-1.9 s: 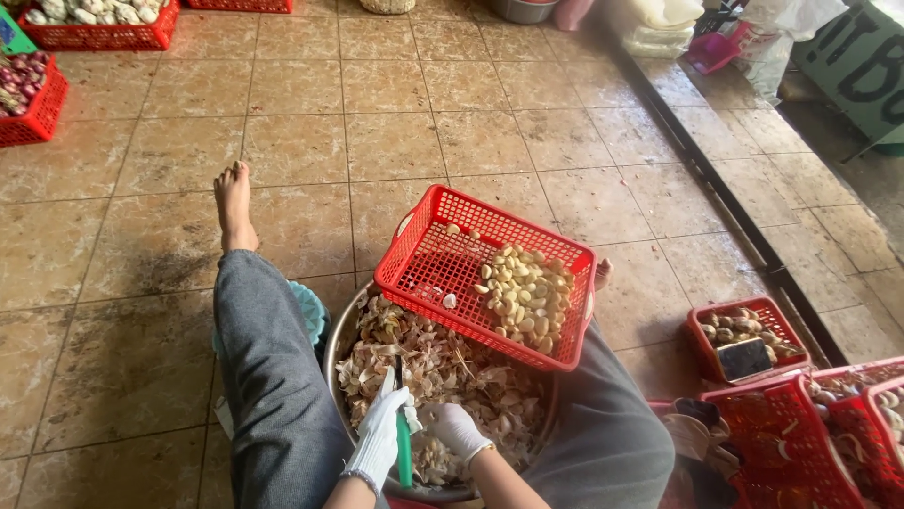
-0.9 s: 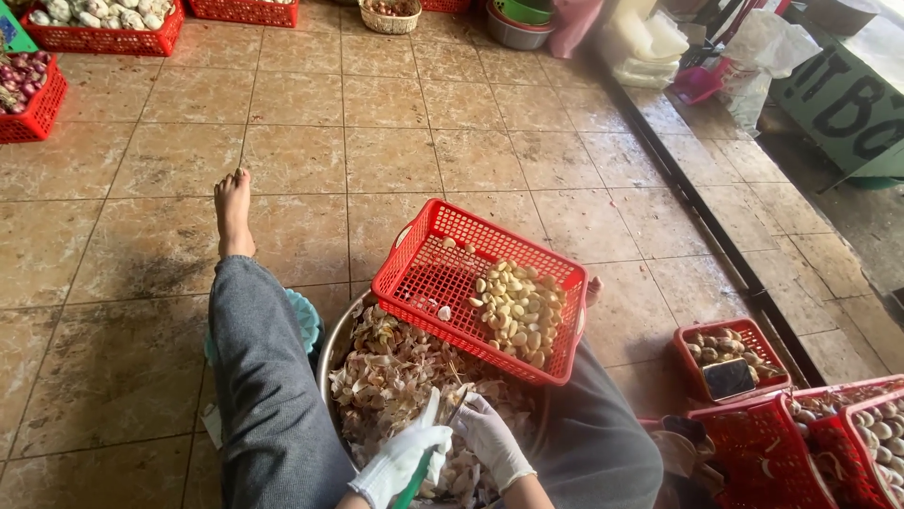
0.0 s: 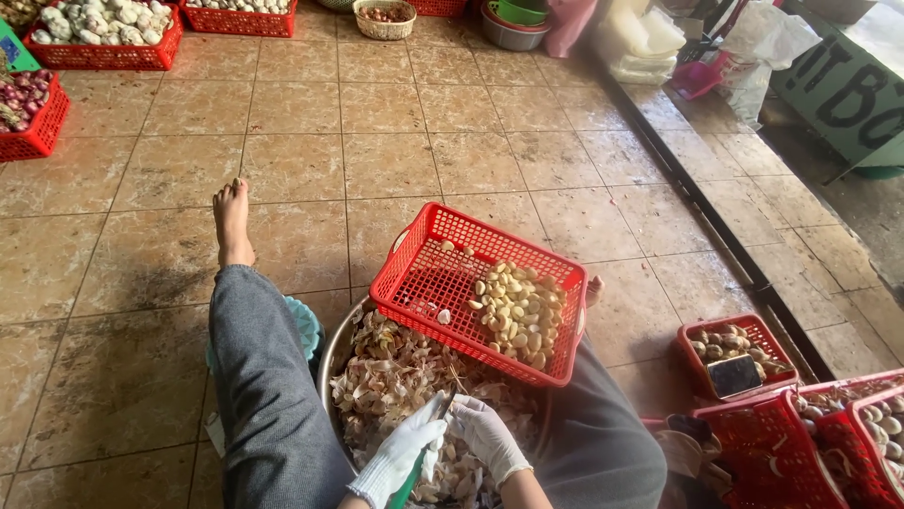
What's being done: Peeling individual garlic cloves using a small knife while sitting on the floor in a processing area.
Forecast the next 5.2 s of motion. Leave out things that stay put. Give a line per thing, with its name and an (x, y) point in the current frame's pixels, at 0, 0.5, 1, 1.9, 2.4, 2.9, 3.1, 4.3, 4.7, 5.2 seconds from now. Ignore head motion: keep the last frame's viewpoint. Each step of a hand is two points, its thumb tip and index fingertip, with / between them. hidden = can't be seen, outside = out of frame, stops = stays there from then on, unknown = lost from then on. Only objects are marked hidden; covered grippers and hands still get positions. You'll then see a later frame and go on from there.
small green-handled knife: (425, 447) (417, 450) (418, 450) (419, 444) (412, 438) (419, 447) (400, 451) (442, 441) (414, 440) (428, 432)
garlic clove: (452, 404) (445, 401) (448, 396) (447, 393) (444, 401) (437, 401) (457, 366) hidden hidden hidden
garlic clove: hidden hidden hidden hidden hidden hidden hidden (467, 401) (439, 397) (454, 402)
right hand: (457, 405)/(450, 398) (454, 402)/(442, 389) (454, 399)/(447, 387) (455, 402)/(445, 381) (462, 393)/(452, 382) (444, 403)/(442, 395) (473, 386)/(469, 356) (461, 398)/(455, 401) (450, 395)/(438, 398) (451, 401)/(445, 396)

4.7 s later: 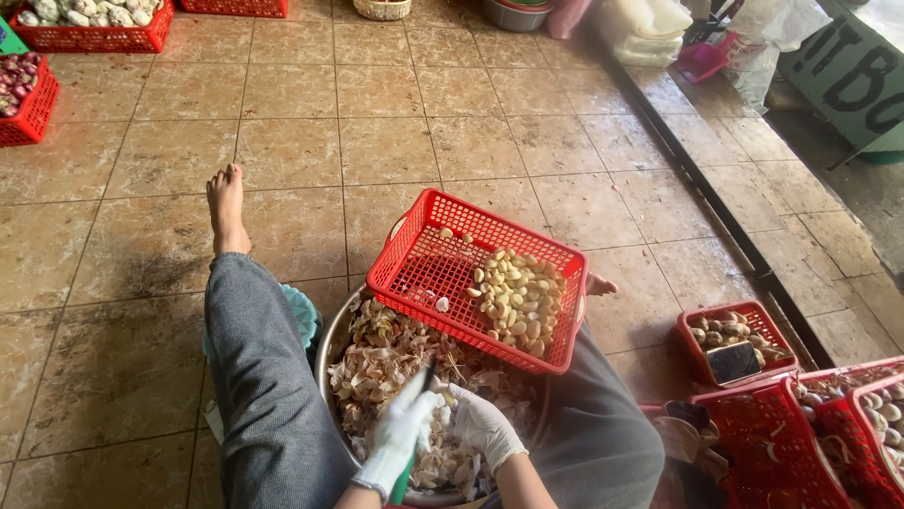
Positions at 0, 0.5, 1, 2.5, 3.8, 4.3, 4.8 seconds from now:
small green-handled knife: (414, 430) (428, 421) (421, 428) (405, 429) (404, 434) (399, 431) (426, 446)
right hand: (450, 385)/(438, 388) (451, 391)/(445, 387) (447, 394)/(439, 387) (449, 395)/(442, 377) (493, 363)/(487, 338) (444, 413)/(443, 425) (451, 393)/(442, 384)

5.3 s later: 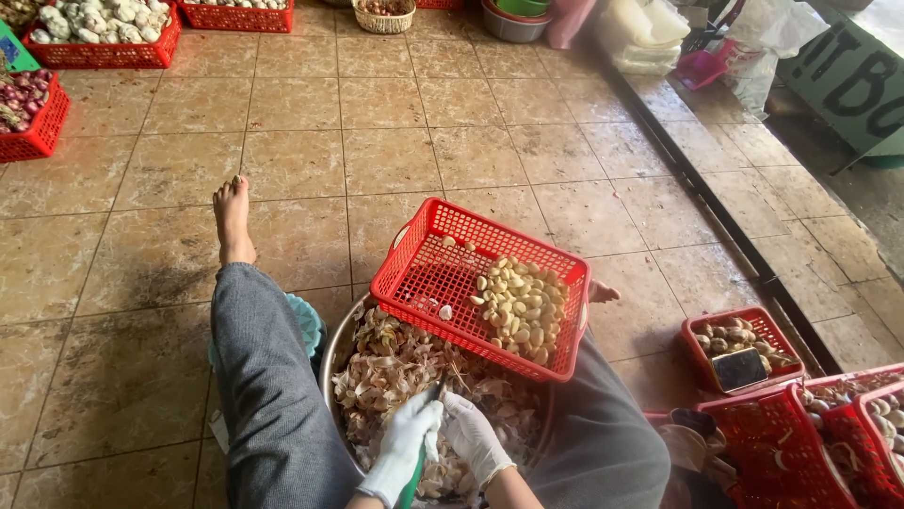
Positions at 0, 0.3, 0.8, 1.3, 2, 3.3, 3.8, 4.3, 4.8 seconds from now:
small green-handled knife: (424, 438) (418, 438) (420, 444) (413, 436) (432, 435) (398, 440) (402, 436) (425, 446) (426, 439)
right hand: (445, 395)/(437, 392) (445, 390)/(441, 389) (450, 393)/(444, 384) (447, 394)/(444, 384) (456, 391)/(453, 388) (461, 387)/(459, 364) (464, 406)/(463, 413) (445, 413)/(439, 394) (450, 402)/(444, 391)

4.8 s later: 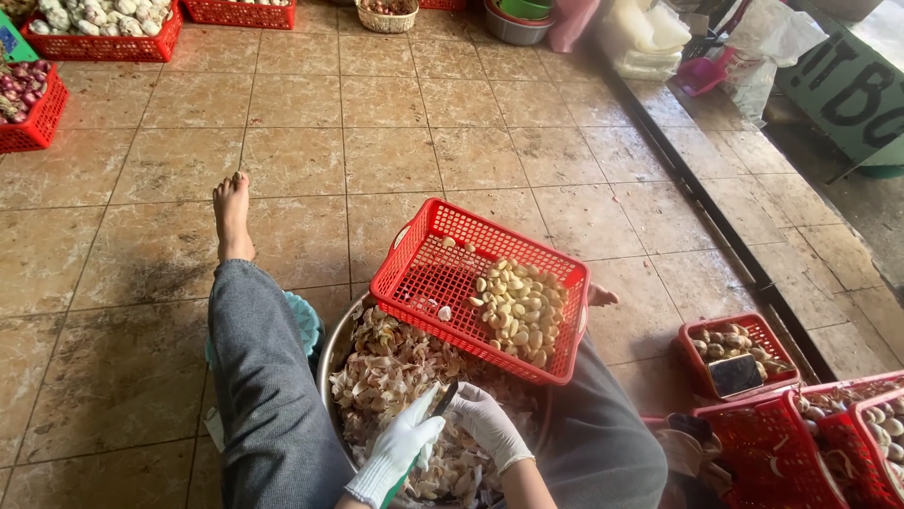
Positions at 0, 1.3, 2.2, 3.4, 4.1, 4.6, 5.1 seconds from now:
small green-handled knife: (425, 436) (411, 437) (393, 433) (415, 438) stops
right hand: (450, 398)/(444, 388) (440, 398)/(436, 379) (482, 370)/(469, 364) (437, 396)/(439, 387) (450, 391)/(440, 378) (446, 391)/(441, 378) (444, 391)/(433, 381)

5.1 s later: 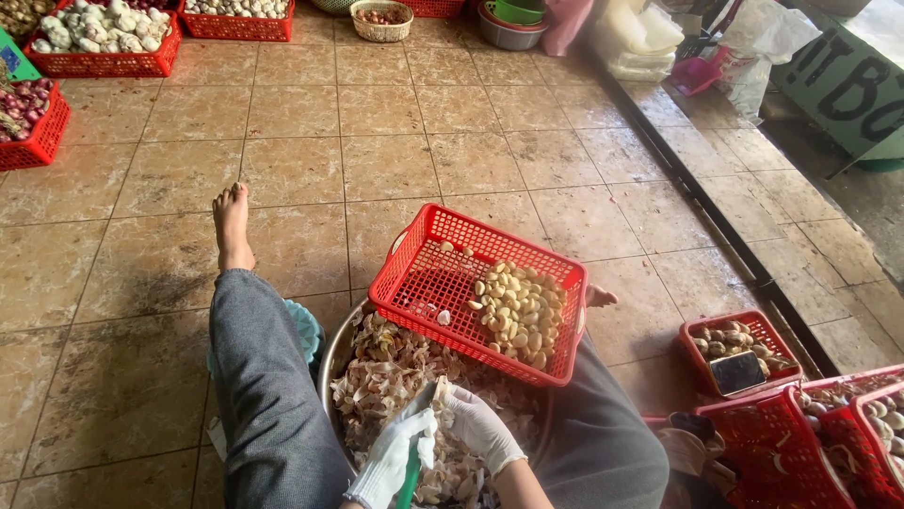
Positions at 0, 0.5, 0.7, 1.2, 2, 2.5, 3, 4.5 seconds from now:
small green-handled knife: (417, 443) (429, 435) (419, 438) (403, 436) (406, 450) (409, 442) (396, 435) (421, 447)
right hand: (444, 395)/(433, 386) (448, 392)/(438, 388) (445, 396)/(437, 389) (440, 400)/(437, 388) (485, 365)/(469, 355) (472, 417)/(468, 412) (464, 408)/(456, 396) (441, 404)/(443, 394)

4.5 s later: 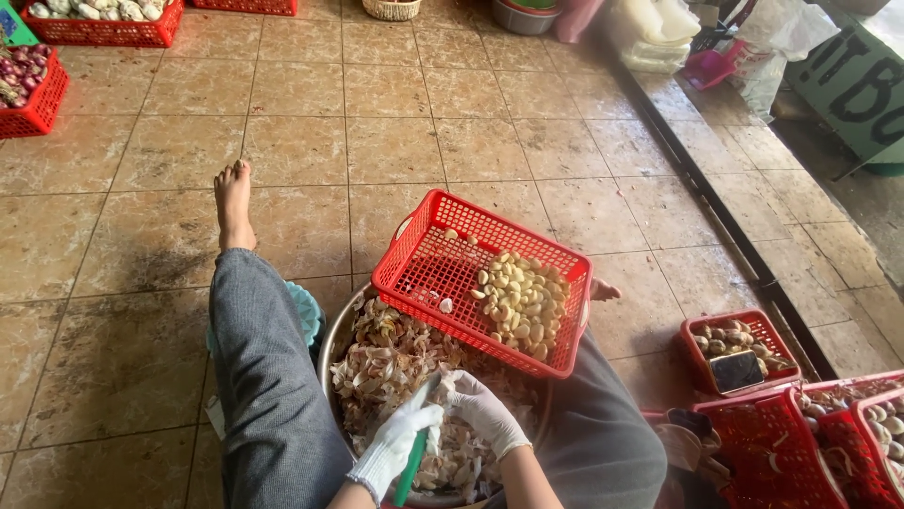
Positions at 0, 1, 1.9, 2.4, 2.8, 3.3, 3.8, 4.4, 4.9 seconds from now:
small green-handled knife: (422, 434) (426, 413) (395, 415) (420, 432) (430, 425) (430, 425) (425, 419) (392, 419) (400, 419)
right hand: (445, 393)/(447, 383) (450, 385)/(445, 381) (441, 396)/(427, 380) (449, 387)/(443, 366) (453, 392)/(442, 368) (452, 384)/(445, 369) (445, 386)/(442, 378) (483, 362)/(479, 338) (468, 400)/(469, 400)

